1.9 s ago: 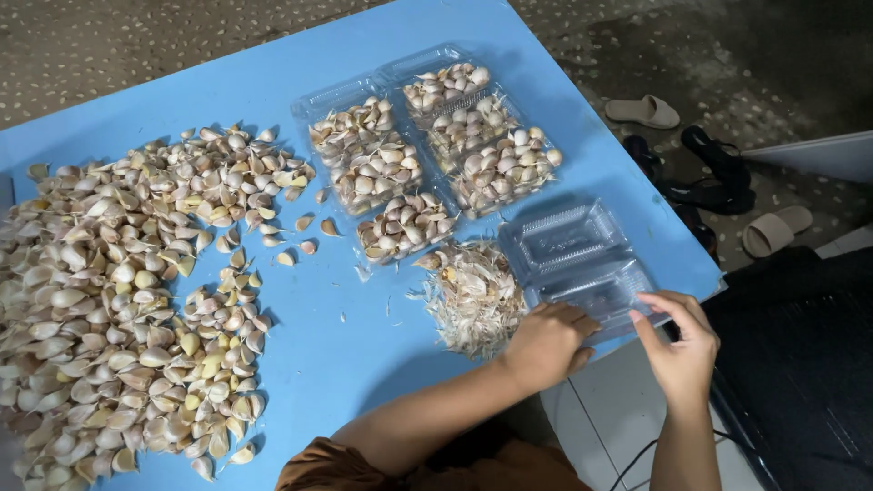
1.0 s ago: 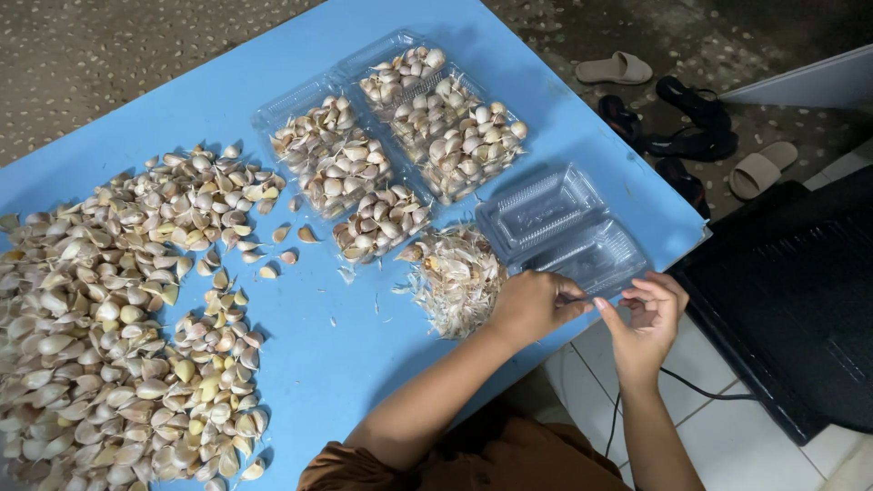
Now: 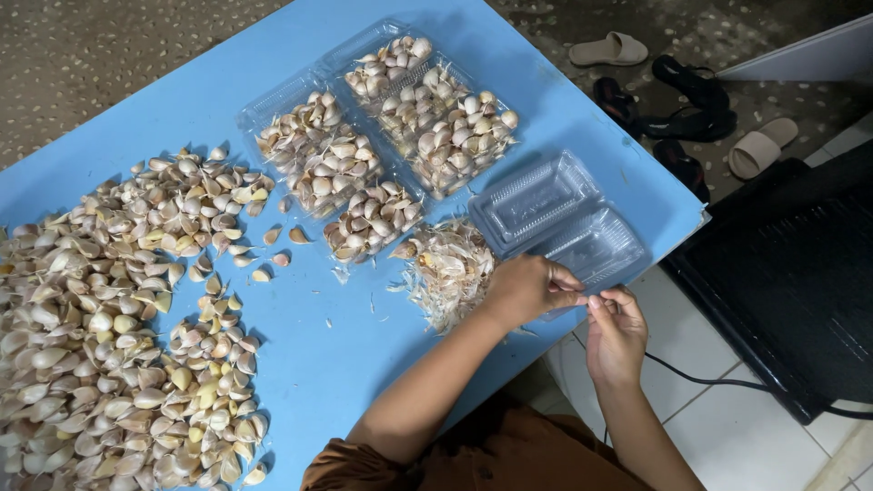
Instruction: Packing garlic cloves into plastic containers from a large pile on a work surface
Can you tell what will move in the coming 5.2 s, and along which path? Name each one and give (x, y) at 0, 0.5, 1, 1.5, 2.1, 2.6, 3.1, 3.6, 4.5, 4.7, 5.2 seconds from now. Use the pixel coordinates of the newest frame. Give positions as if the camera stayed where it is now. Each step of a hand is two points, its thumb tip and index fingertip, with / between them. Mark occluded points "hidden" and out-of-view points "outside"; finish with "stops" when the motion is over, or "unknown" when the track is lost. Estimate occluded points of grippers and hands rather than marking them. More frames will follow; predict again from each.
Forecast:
left hand: (579, 301)/(579, 289) (580, 301)/(581, 290) (577, 308)/(581, 289) (578, 306)/(583, 291) (578, 301)/(577, 304) (586, 300)/(582, 286) (580, 294)/(586, 267) (581, 291)/(586, 268) (581, 292)/(591, 265) (599, 297)/(608, 258) (592, 286)/(602, 270)
right hand: (593, 299)/(603, 296) (596, 300)/(605, 298) (596, 299)/(603, 296) (596, 299)/(602, 298) (598, 297)/(602, 290) (602, 287)/(610, 273) (595, 282)/(595, 274) (609, 272)/(599, 273) (655, 234)/(645, 243) (630, 243)/(635, 246) (619, 272)/(657, 255)

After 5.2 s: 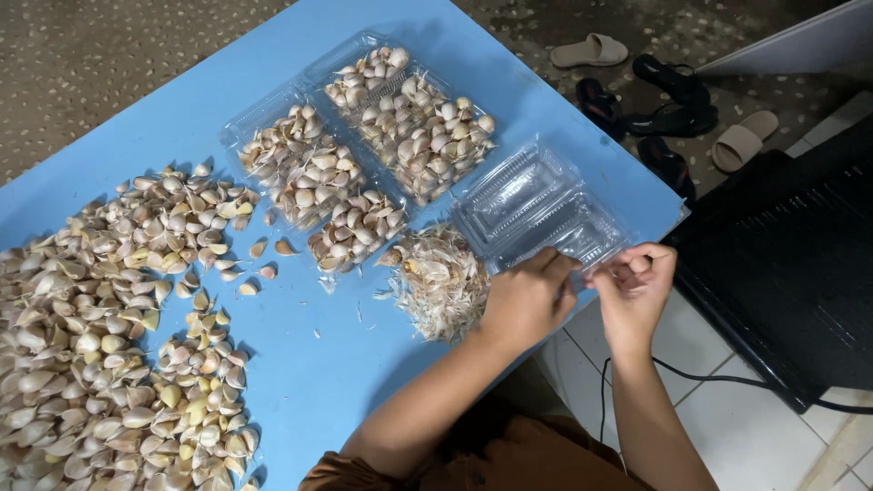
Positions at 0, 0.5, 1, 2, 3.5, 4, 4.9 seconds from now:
clear plastic clamshell container: (539, 218) (544, 227) (418, 326) (245, 412) (228, 394) (228, 394) (244, 332)
handful of garlic cloves: hidden hidden hidden hidden (105, 448) (107, 409) (269, 338)
left hand: (568, 284)/(576, 268) (523, 275)/(547, 259) (408, 428)/(425, 403) (205, 444)/(197, 422) outside outside (227, 366)/(186, 344)
right hand: (596, 269)/(631, 250) (596, 275)/(593, 258) (539, 339)/(487, 285) (201, 458)/(173, 409) (121, 454)/(82, 459) (62, 409)/(66, 401) (253, 330)/(253, 330)

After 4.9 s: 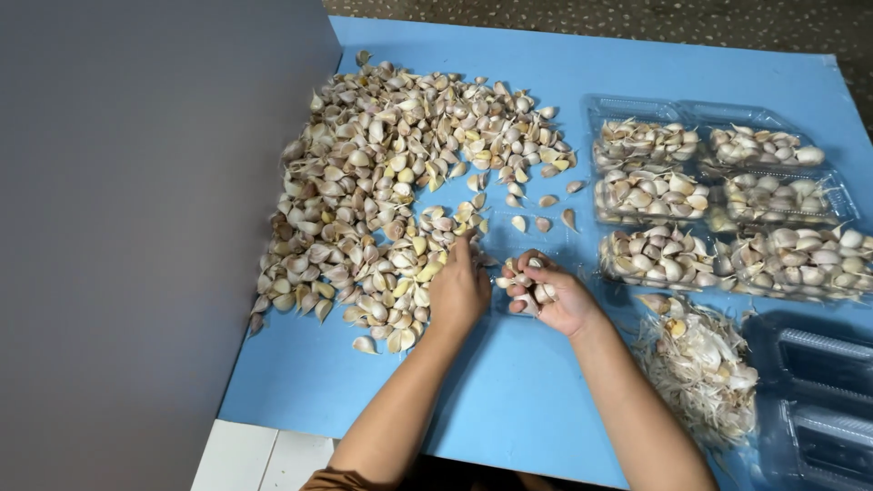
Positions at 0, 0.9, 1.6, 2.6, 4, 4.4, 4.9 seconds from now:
handful of garlic cloves: (528, 284) (530, 296) (532, 292) (535, 293) (539, 294) stops
left hand: (482, 274)/(473, 233) (483, 268)/(477, 258) (504, 298)/(511, 266) (494, 286)/(502, 259) (501, 294)/(505, 283) (499, 303)/(504, 273) (502, 292)/(506, 270)
right hand: (524, 267)/(521, 267) (521, 282)/(518, 281) (523, 281)/(521, 278) (522, 300)/(516, 292) (522, 299)/(520, 291) (523, 298)/(520, 291) (534, 282)/(524, 275)

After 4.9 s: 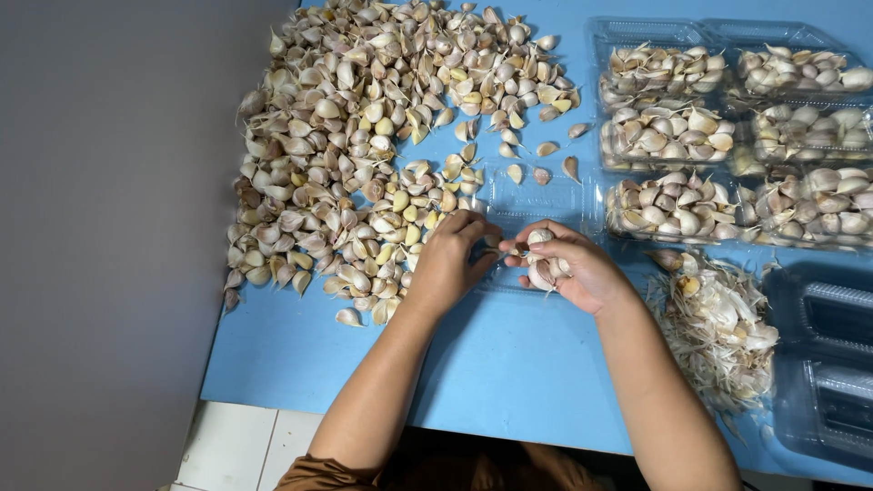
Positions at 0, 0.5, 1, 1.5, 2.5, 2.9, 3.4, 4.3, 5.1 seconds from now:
handful of garlic cloves: (543, 262) (541, 264) (539, 268) (538, 268) (541, 259) (522, 263) (528, 258) (538, 252) (536, 252)
left hand: (494, 259)/(498, 234) (505, 265)/(507, 238) (514, 269)/(509, 252) (514, 277)/(512, 240) (513, 274)/(513, 228) (513, 275)/(513, 222) (511, 267)/(511, 219) (494, 254)/(496, 246) (534, 287)/(520, 234)
right hand: (529, 248)/(518, 240) (524, 263)/(514, 251) (523, 272)/(513, 261) (524, 273)/(513, 264) (532, 253)/(525, 240) (511, 266)/(505, 254) (517, 260)/(514, 249) (525, 251)/(521, 238) (547, 218)/(522, 215)

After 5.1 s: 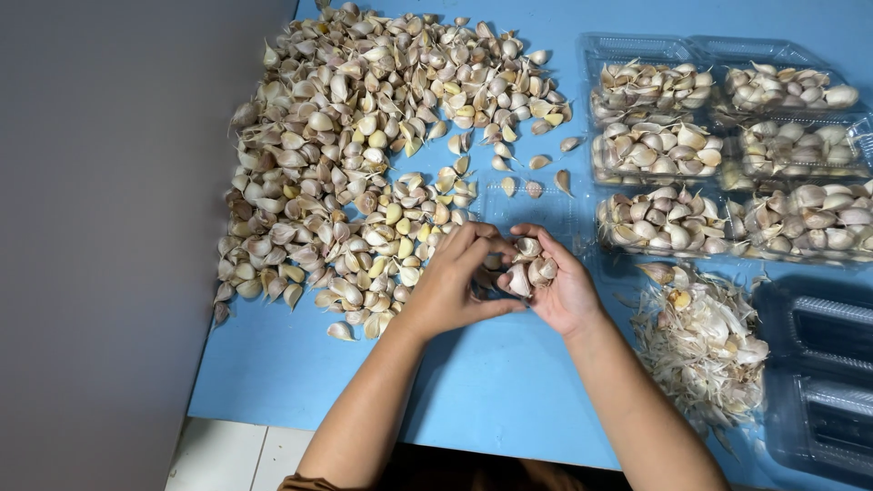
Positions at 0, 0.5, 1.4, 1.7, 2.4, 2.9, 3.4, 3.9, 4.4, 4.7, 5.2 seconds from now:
handful of garlic cloves: (529, 267) (530, 258) (527, 262) (530, 259) (516, 279) (517, 279) (529, 261) (520, 260) stops
left hand: (527, 304)/(512, 251) (516, 276)/(515, 255) (498, 253)/(493, 257) (494, 250)/(487, 255) (488, 252)/(496, 251) (482, 250)/(494, 245) (485, 251)/(495, 250) (485, 251)/(496, 250) (485, 262)/(499, 249) (492, 266)/(506, 240) (499, 266)/(504, 233)
right hand: (540, 233)/(515, 231) (549, 226)/(512, 224) (509, 258)/(506, 247) (518, 254)/(517, 248) (493, 288)/(493, 286) (502, 290)/(500, 281) (503, 271)/(508, 249) (502, 273)/(502, 249) (502, 273)/(501, 250) (499, 262)/(500, 247) (498, 261)/(498, 246)

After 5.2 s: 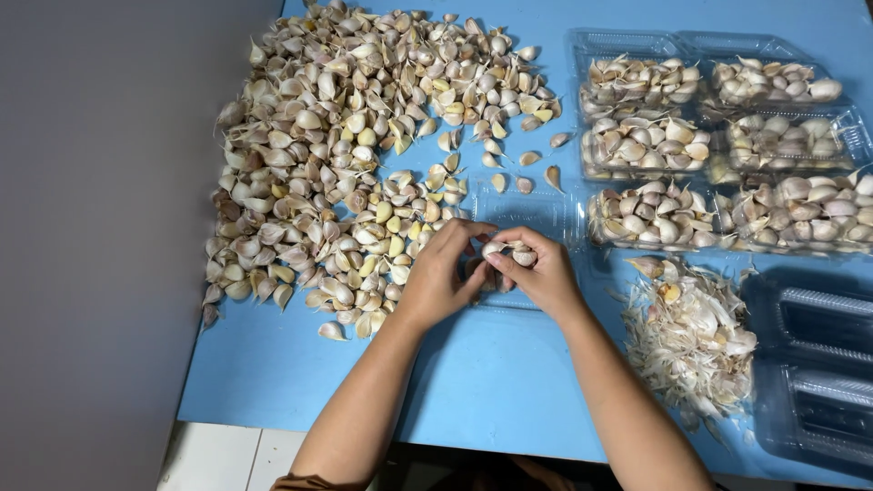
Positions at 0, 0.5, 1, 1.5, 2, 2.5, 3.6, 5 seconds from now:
handful of garlic cloves: (511, 254) (513, 256) (516, 255) (530, 250) (538, 245) (525, 255) (522, 259) (508, 275)
left hand: (490, 262)/(494, 229) (492, 264)/(494, 232) (489, 267)/(493, 233) (492, 268)/(497, 241) (481, 274)/(490, 254) (465, 270)/(482, 237) (483, 276)/(479, 266) (474, 284)/(479, 254)
right hand: (490, 257)/(489, 242) (489, 261)/(490, 244) (495, 253)/(492, 244) (507, 246)/(503, 236) (513, 250)/(511, 229) (505, 261)/(495, 237) (497, 261)/(507, 251) (488, 278)/(485, 276)

